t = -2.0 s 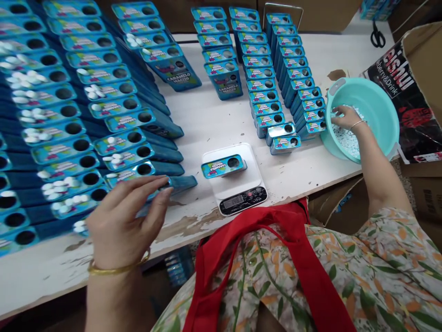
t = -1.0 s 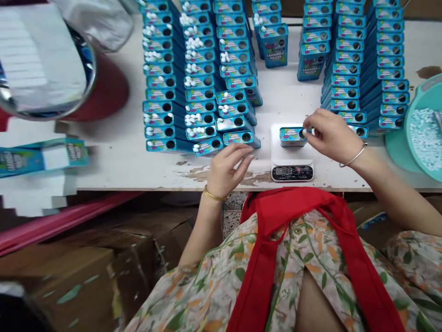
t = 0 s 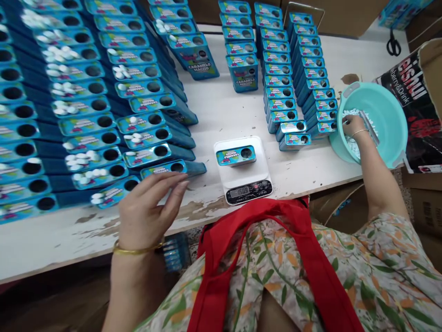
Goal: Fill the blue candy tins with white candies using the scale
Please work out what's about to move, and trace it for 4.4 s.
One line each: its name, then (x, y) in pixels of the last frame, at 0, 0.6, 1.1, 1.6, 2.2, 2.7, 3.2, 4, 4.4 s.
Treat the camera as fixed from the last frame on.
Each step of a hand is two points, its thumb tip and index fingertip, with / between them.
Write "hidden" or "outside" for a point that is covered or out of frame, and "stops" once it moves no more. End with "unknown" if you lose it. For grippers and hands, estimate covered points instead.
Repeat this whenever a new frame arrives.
blue candy tin: (194, 55) (194, 55) (194, 55) (194, 55) (194, 55) (194, 55) (194, 55) (185, 37) (198, 58)
left hand: (186, 184)/(191, 178) (180, 183)/(183, 178) (170, 200)/(177, 193) (174, 199)/(181, 192) (168, 196)/(176, 188) (177, 194)/(184, 186) (228, 179)/(221, 151) (227, 44)/(223, 37) (208, 69)/(208, 74)
right hand: (339, 126)/(342, 124) (352, 117)/(364, 121) (251, 148)/(250, 145) (246, 152)/(240, 150) (264, 143)/(270, 138) (240, 149)/(245, 147) (246, 141)/(253, 144) (291, 176)/(291, 176) (288, 180)/(287, 178)

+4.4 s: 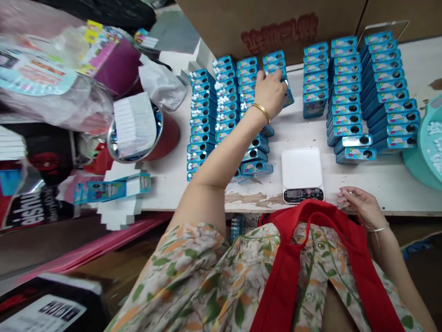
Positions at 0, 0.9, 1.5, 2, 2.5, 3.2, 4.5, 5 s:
blue candy tin: (284, 91) (301, 165) stops
left hand: (289, 97)/(288, 101) (266, 173)/(264, 164) (291, 185)/(288, 162) (305, 183)/(306, 160) (274, 176)/(281, 166) (273, 180)/(277, 176) (260, 190)/(263, 187) (263, 188)/(266, 186)
right hand: (342, 192)/(340, 190) (330, 195)/(337, 194) (307, 156)/(311, 159) (339, 153)/(334, 148) (407, 137)/(414, 127) outside (312, 156)/(318, 158) (312, 163)/(313, 162)

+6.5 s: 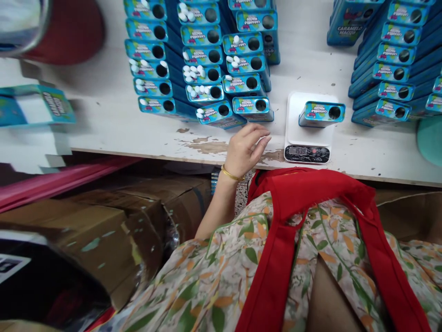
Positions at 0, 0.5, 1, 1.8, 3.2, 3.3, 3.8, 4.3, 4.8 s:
blue candy tin: (323, 113) (323, 113) (323, 113) (323, 113) (323, 113) (330, 108) (357, 36) stops
blue candy tin: outside outside outside outside outside outside outside outside (324, 104)
left hand: (269, 138)/(271, 137) (272, 138)/(273, 137) (275, 139)/(277, 139) (271, 138)/(273, 137) (321, 131)/(325, 100) (328, 116)/(334, 94) (359, 15)/outside outside (331, 101)/(327, 103)

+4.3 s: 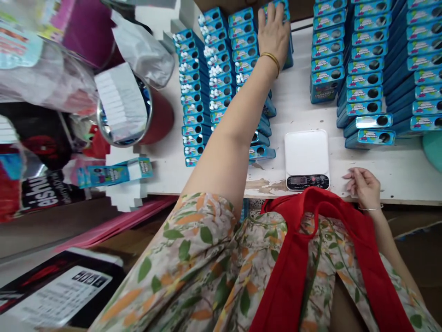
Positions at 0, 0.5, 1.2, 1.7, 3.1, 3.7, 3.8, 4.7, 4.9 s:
blue candy tin: (283, 41) (307, 146) (306, 154) stops
left hand: (308, 20)/(293, 30) (312, 140)/(311, 141) (269, 177)/(268, 170) (273, 182)/(275, 179) (268, 166)/(272, 153) (272, 167)/(281, 161) (273, 168)/(282, 163) (265, 178)/(269, 175) (265, 177)/(269, 174)
right hand: (354, 169)/(351, 171) (355, 168)/(354, 173) (344, 181)/(348, 181) (309, 150)/(315, 150) (431, 133)/outside outside outside (310, 152)/(308, 148) (308, 151)/(309, 150)

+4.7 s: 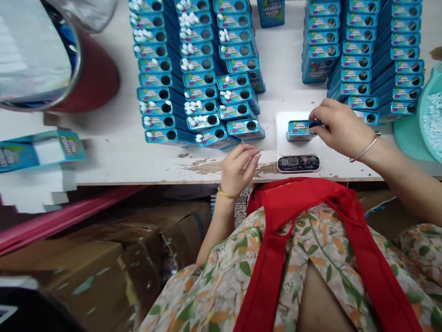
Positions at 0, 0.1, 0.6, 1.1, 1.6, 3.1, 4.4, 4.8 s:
blue candy tin: (304, 130) (304, 130) (304, 130) (304, 130) (304, 130) (322, 87) (316, 75) (316, 75)
blue candy tin: (271, 11) (271, 11) (271, 11) (271, 11) (271, 11) (271, 11) (271, 11) (295, 125)
left hand: (259, 155)/(262, 153) (259, 154)/(262, 152) (261, 150)/(264, 150) (261, 151)/(264, 151) (260, 151)/(263, 150) (321, 97)/(321, 81) (301, 122)/(294, 126) (299, 127)/(304, 114)
right hand: (308, 128)/(305, 125) (307, 125)/(307, 125) (336, 126)/(338, 122) (312, 128)/(304, 124) (311, 118)/(305, 116) unknown

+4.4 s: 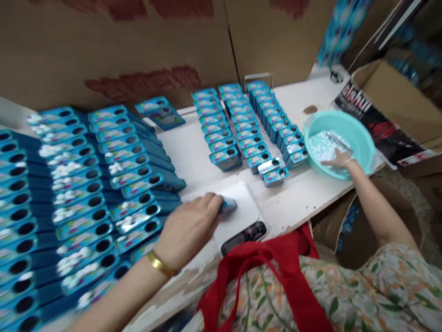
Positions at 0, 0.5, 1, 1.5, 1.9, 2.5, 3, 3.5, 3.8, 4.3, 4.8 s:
blue candy tin: (164, 116) (226, 203) (219, 209) stops
left hand: (220, 209)/(217, 214) (212, 224)/(216, 205) (198, 265)/(197, 251) (204, 263)/(204, 251) (201, 267)/(202, 256) (200, 263)/(201, 252) (203, 261)/(204, 250) stops

